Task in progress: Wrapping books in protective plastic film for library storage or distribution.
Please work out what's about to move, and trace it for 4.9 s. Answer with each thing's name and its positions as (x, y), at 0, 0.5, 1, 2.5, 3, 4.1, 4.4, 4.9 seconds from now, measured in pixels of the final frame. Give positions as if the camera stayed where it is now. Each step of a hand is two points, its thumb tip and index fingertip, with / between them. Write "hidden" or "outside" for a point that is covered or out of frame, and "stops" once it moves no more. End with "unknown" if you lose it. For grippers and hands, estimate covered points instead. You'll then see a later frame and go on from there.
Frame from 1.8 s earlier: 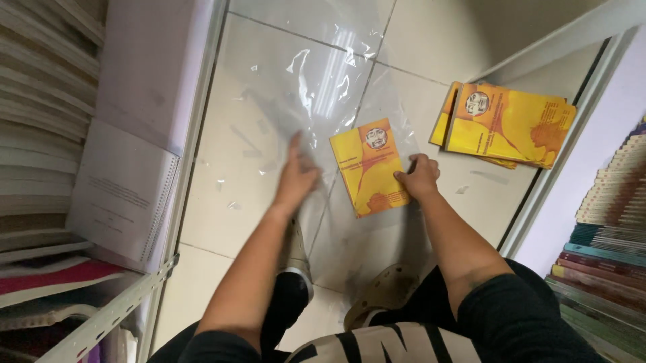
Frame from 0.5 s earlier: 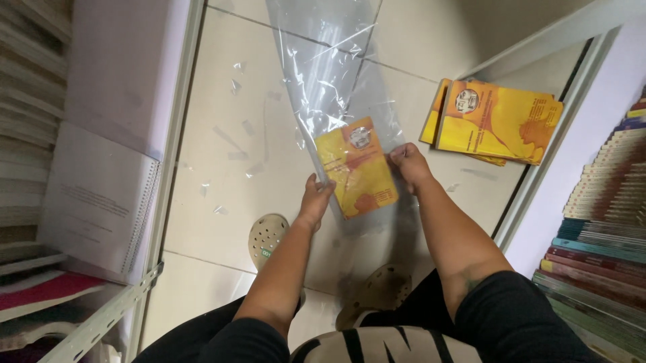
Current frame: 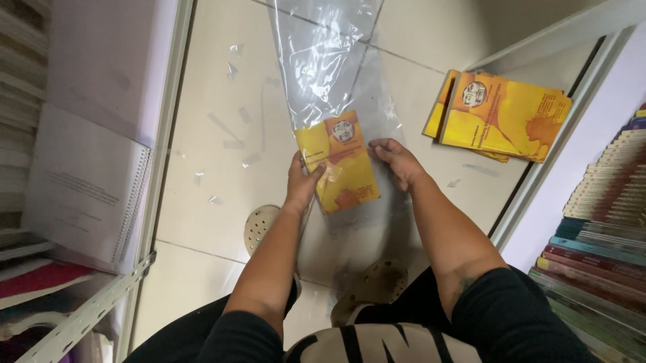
clear plastic film sleeve: (333, 101) (336, 94) (332, 88) (331, 102) (322, 114) (313, 119) (313, 118) (315, 112)
yellow and orange book: (338, 162) (328, 139) (325, 136) (323, 146) (323, 159) (318, 170) (317, 169) (323, 165)
left hand: (323, 165)/(308, 149) (322, 183)/(309, 145) (321, 186)/(317, 149) (294, 182)/(311, 153) (307, 204)/(309, 165) (313, 201)/(309, 162) (314, 201)/(309, 161) (325, 194)/(316, 156)
right hand: (376, 148)/(370, 144) (391, 131)/(385, 133) (377, 151)/(374, 142) (348, 160)/(348, 143) (354, 171)/(346, 154) (351, 176)/(347, 166) (347, 174)/(345, 162) (366, 147)/(366, 148)

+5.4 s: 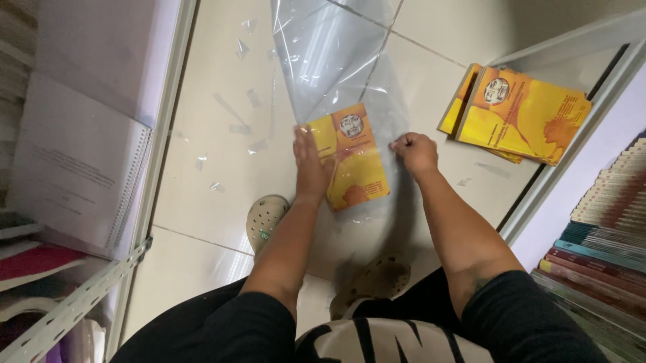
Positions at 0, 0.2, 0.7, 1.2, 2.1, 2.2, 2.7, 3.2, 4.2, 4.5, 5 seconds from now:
clear plastic film sleeve: (338, 93) (359, 92) (339, 69) (351, 74) (359, 93) (360, 89) (353, 83) (350, 81) (347, 63) (344, 33) (344, 33)
yellow and orange book: (348, 157) (353, 160) (342, 139) (337, 132) stops
left hand: (334, 159)/(311, 127) (328, 144)/(294, 123) (333, 142)/(309, 133) (331, 177)/(321, 138) (321, 175)/(329, 136) (316, 172)/(326, 138) (322, 180)/(328, 143) (318, 165)/(334, 135) (325, 159)/(339, 131) (327, 161)/(350, 133) (330, 160)/(352, 133)
right hand: (393, 147)/(398, 151) (399, 152)/(403, 158) (388, 131)/(390, 136) (391, 129)/(393, 135) (386, 148)/(391, 149) (388, 145)/(391, 147) (389, 135)/(390, 138) (396, 147)/(405, 144) (390, 143)/(388, 146) (415, 148)/(418, 152) (488, 136)/(493, 141)

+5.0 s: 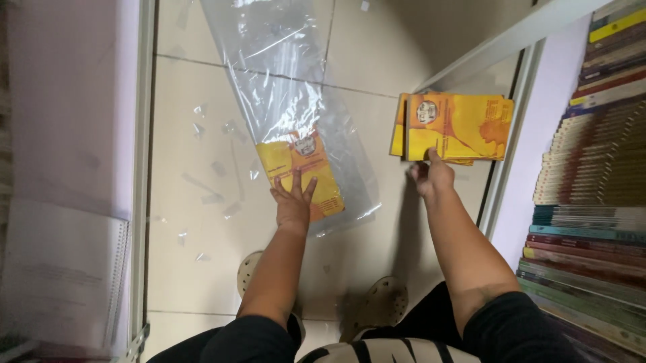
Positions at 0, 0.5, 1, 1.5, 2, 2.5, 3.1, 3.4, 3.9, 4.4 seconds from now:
yellow and orange book: (459, 127) (401, 139) (362, 149) (378, 129) (379, 97) (365, 87) (285, 55) (278, 59) (263, 57) (257, 54)
left hand: (300, 205)/(313, 176) (301, 205)/(313, 176) (308, 207)/(315, 173) (307, 207)/(318, 172) (317, 210)/(318, 171) (316, 207)/(319, 173) (312, 205)/(320, 173) stops
right hand: (433, 149)/(439, 152) (374, 158)/(366, 161) (378, 170)/(402, 146) (402, 141)/(413, 131) (403, 99)/(411, 85) (388, 98)/(391, 90) (320, 58)/(312, 55) (307, 67)/(316, 60) (301, 85)/(301, 65) (310, 76)/(302, 59)

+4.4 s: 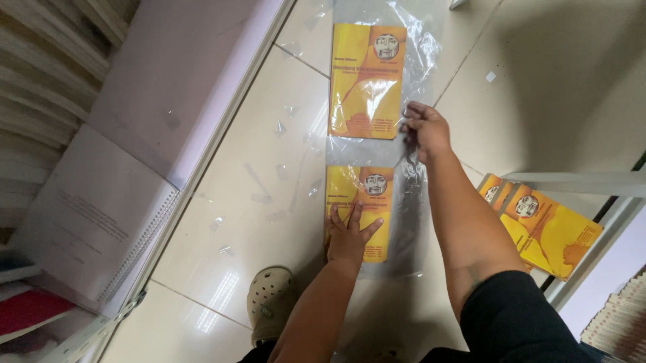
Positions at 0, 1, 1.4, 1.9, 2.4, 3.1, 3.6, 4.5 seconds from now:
right hand: (409, 122)/(408, 103) (397, 136)/(399, 125) (374, 134)/(397, 94) (376, 135)/(397, 100) (382, 126)/(396, 98) (386, 133)/(393, 106) (355, 157)/(350, 127) (341, 174)/(342, 134)

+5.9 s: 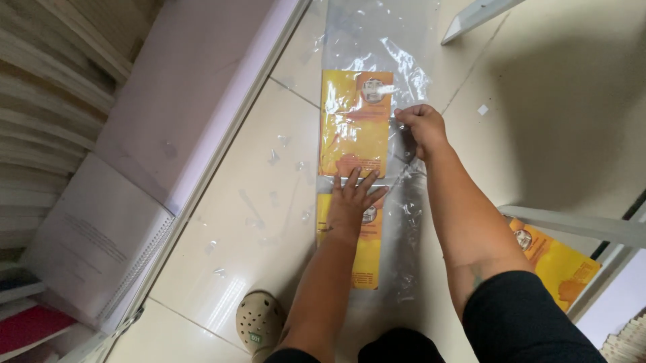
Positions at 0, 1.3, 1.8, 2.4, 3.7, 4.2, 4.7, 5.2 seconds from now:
clear plastic film sleeve: (371, 136) (370, 123) stops
yellow and orange book: (557, 270) (557, 270) (557, 270) (549, 263) (425, 243) (485, 198) (467, 98) (430, 95)
left hand: (355, 205)/(386, 184) (338, 210)/(385, 180) (348, 203)/(386, 178) (352, 204)/(388, 176) (350, 214)/(387, 176) (348, 202)/(384, 175) (351, 202)/(382, 176) (357, 205)/(382, 180)
right hand: (396, 111)/(405, 113) (372, 146)/(377, 113) (458, 217)/(469, 196) (477, 253)/(502, 226) (431, 265)/(456, 257) (506, 220)/(513, 212) (493, 102)/(492, 97) (462, 97)/(453, 96)

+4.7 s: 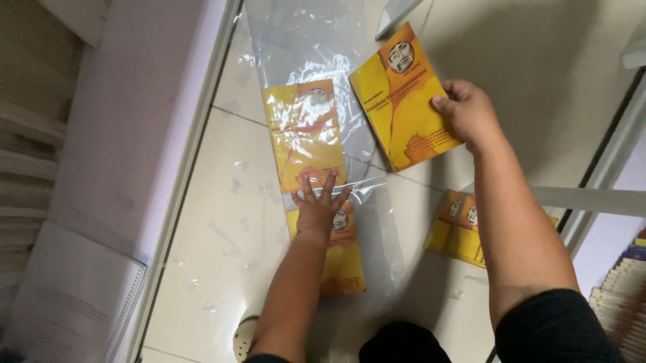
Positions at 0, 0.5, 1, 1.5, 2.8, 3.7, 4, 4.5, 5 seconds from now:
yellow and orange book: (407, 99) (371, 100) (335, 38) (310, 26) (285, 13) (278, 10) stops
left hand: (322, 217)/(348, 186) (329, 218)/(349, 188) (332, 218)/(352, 189) (336, 214)/(353, 189) (334, 215)/(353, 186) (336, 220)/(356, 188) (338, 215)/(355, 190) (330, 216)/(353, 187) (311, 311)/(325, 271)
right hand: (434, 97)/(433, 91) (405, 95)/(398, 94) (374, 49)/(375, 33) (358, 29)/(355, 32) (322, 40)/(330, 9) (312, 59)/(318, 19) (307, 122)/(317, 73) (340, 267)/(354, 221) (341, 286)/(360, 238)

